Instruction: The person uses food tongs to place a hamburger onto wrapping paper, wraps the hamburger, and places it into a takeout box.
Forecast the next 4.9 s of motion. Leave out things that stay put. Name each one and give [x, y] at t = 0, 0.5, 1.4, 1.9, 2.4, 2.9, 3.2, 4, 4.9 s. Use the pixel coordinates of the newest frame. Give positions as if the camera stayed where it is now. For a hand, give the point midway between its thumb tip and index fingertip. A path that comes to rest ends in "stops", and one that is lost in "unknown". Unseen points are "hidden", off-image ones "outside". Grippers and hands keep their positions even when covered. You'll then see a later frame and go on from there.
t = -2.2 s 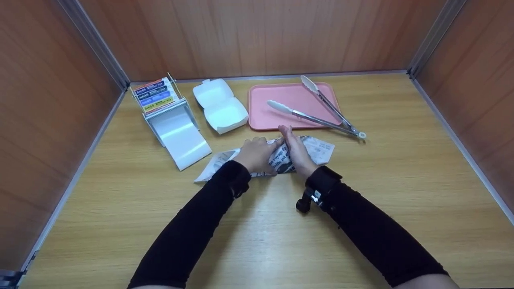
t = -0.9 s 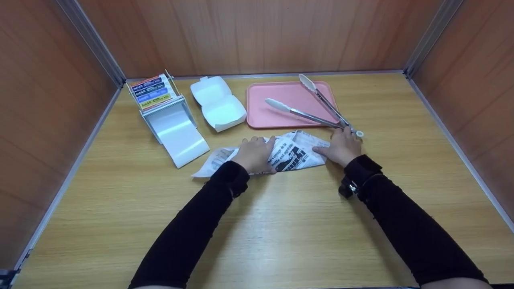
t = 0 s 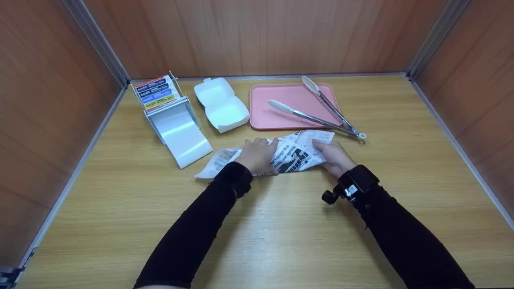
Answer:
hamburger wrapped in printed paper: [282, 155] [281, 155] [282, 155] [281, 156] [274, 157] [264, 158] [261, 158] [260, 158] [266, 153]
left hand: [274, 157] [275, 157] [280, 158] [279, 159] [272, 156] [266, 156] [261, 156] [249, 142] [254, 153]
right hand: [307, 141] [306, 131] [311, 134] [296, 128] [270, 136] [259, 139] [260, 139] [259, 143] [275, 141]

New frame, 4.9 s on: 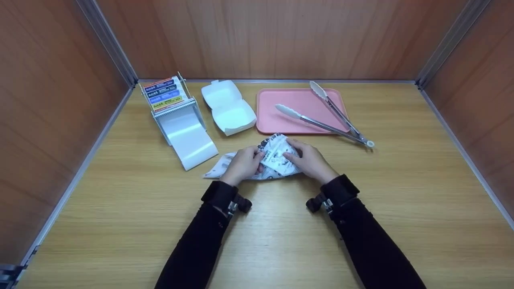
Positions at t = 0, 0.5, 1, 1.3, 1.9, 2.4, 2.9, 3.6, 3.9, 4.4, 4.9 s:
left hand: [260, 158] [259, 156] [263, 158] [262, 159] [263, 159] [264, 160] [265, 161] [265, 160] [264, 160] [240, 158] [237, 152]
right hand: [282, 146] [282, 148] [293, 140] [291, 144] [297, 157] [298, 174] [305, 178] [270, 158] [269, 160] [276, 158] [280, 157]

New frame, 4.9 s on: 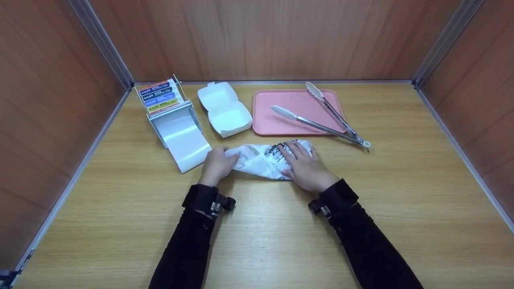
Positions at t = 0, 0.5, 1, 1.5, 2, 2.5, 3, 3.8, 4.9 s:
hamburger wrapped in printed paper: [273, 161] [273, 160] [276, 161] [276, 160] [278, 161] [279, 161] [292, 159] stops
left hand: [233, 154] [247, 149] [251, 150] [257, 148] [261, 143] [264, 143] [276, 136] [284, 143] [292, 153]

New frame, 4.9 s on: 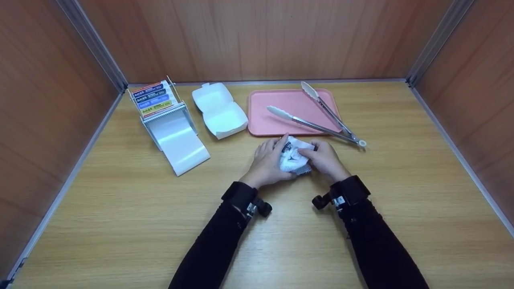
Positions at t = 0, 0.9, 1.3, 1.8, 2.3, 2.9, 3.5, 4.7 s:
hamburger wrapped in printed paper: [292, 157] [288, 164] [286, 166] [285, 167] [284, 167] [277, 169] [271, 168] [269, 168]
left hand: [289, 154] [286, 156] [284, 160] [282, 160] [282, 163] [272, 168] [269, 169] [161, 124]
right hand: [297, 151] [292, 159] [290, 160] [294, 164] [293, 149] [273, 167] [266, 168] [270, 174]

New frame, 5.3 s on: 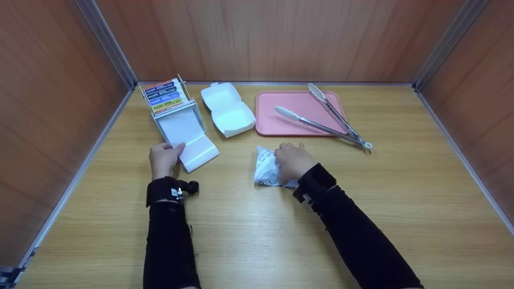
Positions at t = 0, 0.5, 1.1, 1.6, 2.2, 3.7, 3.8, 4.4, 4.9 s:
red sticker label: hidden hidden [169, 110] [170, 109] [170, 111] [169, 109] [170, 108] [222, 108] [278, 164]
left hand: [177, 146] [177, 146] [179, 152] [177, 154] [176, 155] [153, 114] [155, 110] [206, 105] [268, 151]

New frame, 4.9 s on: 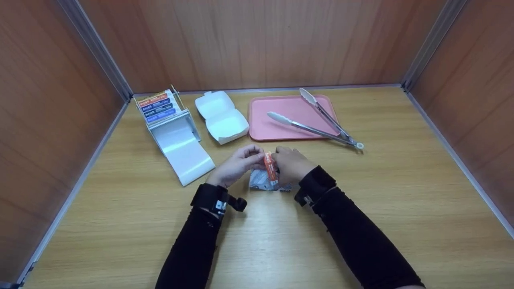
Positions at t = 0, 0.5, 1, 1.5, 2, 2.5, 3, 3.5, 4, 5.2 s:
red sticker label: [271, 169] [275, 170] [276, 171] [275, 171] [276, 171] [291, 130] [282, 139] [296, 142] [301, 135] [298, 151]
left hand: [261, 156] [268, 157] [267, 158] [267, 158] [268, 155] [271, 162] [275, 166] [280, 170] stops
right hand: [269, 176] [270, 177] [269, 174] [270, 162] [273, 163] [291, 141] [278, 156] [287, 153] [292, 151] [293, 155]

